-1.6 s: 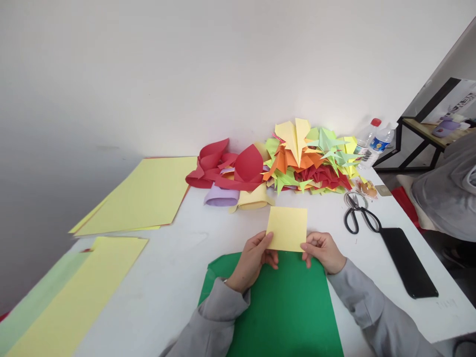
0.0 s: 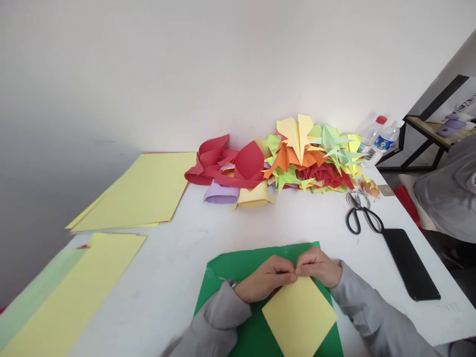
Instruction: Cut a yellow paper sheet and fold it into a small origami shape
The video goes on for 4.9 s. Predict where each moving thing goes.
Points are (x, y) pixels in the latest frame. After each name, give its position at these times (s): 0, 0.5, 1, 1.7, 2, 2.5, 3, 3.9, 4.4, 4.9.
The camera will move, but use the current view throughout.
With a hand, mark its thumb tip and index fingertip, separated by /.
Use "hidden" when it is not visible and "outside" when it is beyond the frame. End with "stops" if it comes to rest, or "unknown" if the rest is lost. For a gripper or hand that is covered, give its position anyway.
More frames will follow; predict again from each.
small yellow paper square: (299, 314) (303, 310) (302, 307) (313, 280) (312, 279) (299, 291) (293, 303) (288, 296) stops
left hand: (301, 278)/(282, 287) (299, 267)/(291, 278) (298, 263)/(288, 275) (289, 257)/(280, 267) (288, 255)/(277, 267) (295, 260)/(290, 270) (295, 267)/(288, 276) (291, 264)/(283, 273) (296, 264)/(294, 275) (296, 263)/(292, 270)
right hand: (294, 275)/(299, 280) (294, 268)/(302, 275) (295, 265)/(302, 271) (311, 243)/(314, 249) (311, 242)/(314, 249) (297, 254)/(300, 261) (295, 267)/(302, 266) (303, 255)/(304, 258) (293, 266)/(300, 268) (292, 264)/(298, 266)

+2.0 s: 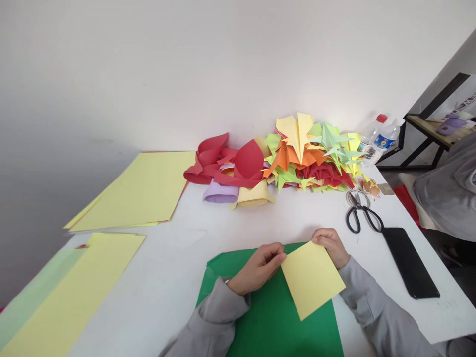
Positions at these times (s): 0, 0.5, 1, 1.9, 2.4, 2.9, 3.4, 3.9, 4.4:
small yellow paper square: (312, 278) (299, 290) (293, 301) (288, 295) (290, 301) (289, 298) (292, 295) (293, 285) (292, 285)
left hand: (288, 254)/(277, 266) (295, 259)/(290, 269) (295, 266)/(288, 275) (291, 263)/(283, 272) (296, 264)/(294, 274) (296, 262)/(292, 269) (295, 259)/(290, 265) (293, 256)/(288, 262) (292, 256)/(288, 261)
right hand: (311, 241)/(314, 248) (297, 254)/(300, 260) (295, 267)/(302, 265) (303, 254)/(304, 257) (293, 265)/(300, 267) (292, 263)/(298, 265) (294, 257)/(298, 263) (298, 252)/(301, 257) (298, 251)/(300, 257)

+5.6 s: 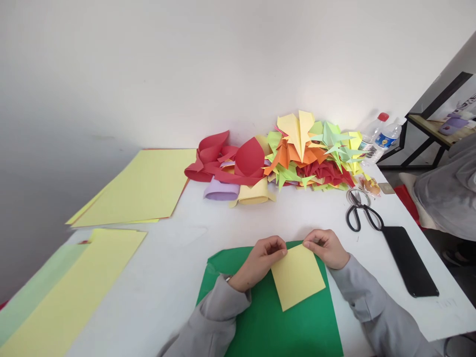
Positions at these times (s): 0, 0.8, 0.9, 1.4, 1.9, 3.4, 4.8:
small yellow paper square: (297, 276) (301, 268) (301, 268) (303, 264) (302, 264) (291, 274) (285, 269)
left hand: (290, 250)/(285, 255) (288, 248)/(282, 251) (287, 247)/(282, 252) (285, 243)/(279, 249) (284, 244)/(276, 250) (293, 249)/(290, 255) (288, 246)/(284, 246)
right hand: (303, 244)/(304, 248) (308, 237)/(309, 242) (308, 238)/(309, 242) (311, 235)/(312, 239) (311, 234)/(312, 238) (292, 252)/(296, 251) (300, 244)/(305, 245)

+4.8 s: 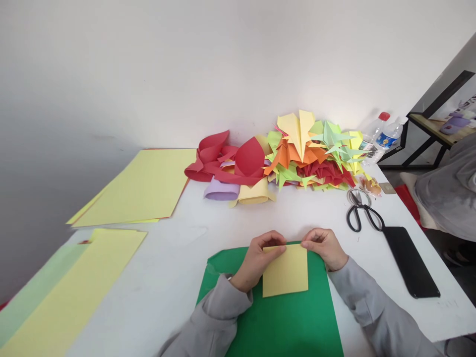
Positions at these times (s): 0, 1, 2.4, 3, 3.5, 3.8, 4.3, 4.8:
small yellow paper square: (286, 270) (286, 275) (305, 263) (298, 275) (296, 270) (295, 268) stops
left hand: (288, 247)/(284, 246) (294, 251)/(291, 250) (280, 241)/(281, 233) (289, 250)/(287, 240) (287, 247)/(283, 238) (285, 245)/(281, 236) stops
right hand: (300, 245)/(305, 246) (291, 253)/(295, 254) (308, 242)/(312, 242) (297, 251)/(302, 252) (302, 247)/(307, 247) (305, 244)/(311, 245) (305, 244)/(314, 245) (308, 239)/(314, 241)

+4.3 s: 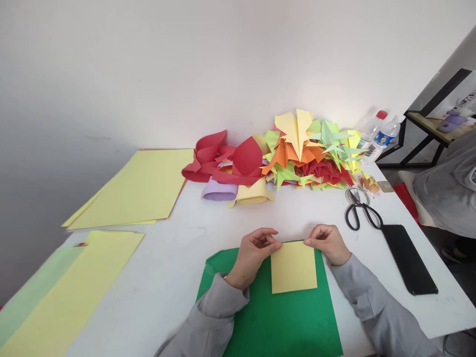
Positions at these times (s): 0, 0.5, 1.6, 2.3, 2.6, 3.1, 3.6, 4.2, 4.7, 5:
small yellow paper square: (293, 266) (295, 265) (289, 283) (295, 276) (295, 275) (304, 266) (301, 275) (293, 272) (289, 270) (285, 277)
left hand: (283, 243)/(277, 235) (281, 244)/(276, 237) (291, 254)/(292, 245) (289, 252)/(289, 241) (288, 252)/(288, 239) (285, 245)/(284, 237) (292, 253)/(291, 245) (287, 249)/(284, 243) (286, 247)/(283, 241) (290, 248)/(288, 242)
right hand: (304, 243)/(313, 244) (306, 238)/(313, 241) (289, 255)/(293, 249) (295, 249)/(301, 243) (296, 249)/(302, 243) (304, 242)/(309, 237) (294, 251)/(296, 244) (303, 244)/(306, 233) (305, 241)/(308, 235) (298, 247)/(299, 238)

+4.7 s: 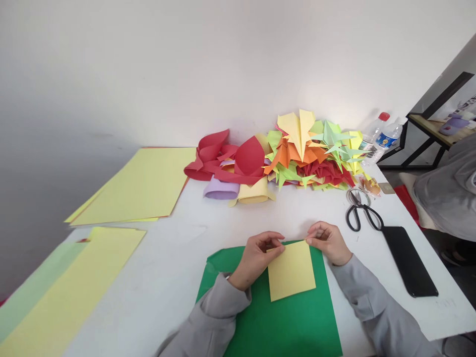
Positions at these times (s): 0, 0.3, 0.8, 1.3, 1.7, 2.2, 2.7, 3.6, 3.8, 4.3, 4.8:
small yellow paper square: (290, 270) (286, 277) (289, 280) (303, 270) (309, 266) (310, 264) (305, 263) (307, 262) (303, 275) (300, 279) (292, 288)
left hand: (287, 247)/(284, 241) (291, 248)/(289, 242) (291, 253)/(293, 243) (288, 248)/(287, 238) (290, 247)/(288, 238) (290, 248)/(288, 239) (286, 245)/(285, 239) (283, 241)/(283, 239) (296, 256)/(294, 257) (295, 260)/(291, 268) (292, 251)/(285, 266)
right hand: (306, 241)/(309, 235) (299, 247)/(300, 238) (292, 253)/(294, 244) (302, 243)/(305, 234) (306, 239)/(311, 230) (307, 238)/(311, 229) (309, 234)/(314, 227) (312, 229)/(314, 227) (303, 239)/(306, 236) (300, 241)/(304, 248) (293, 252)/(296, 260)

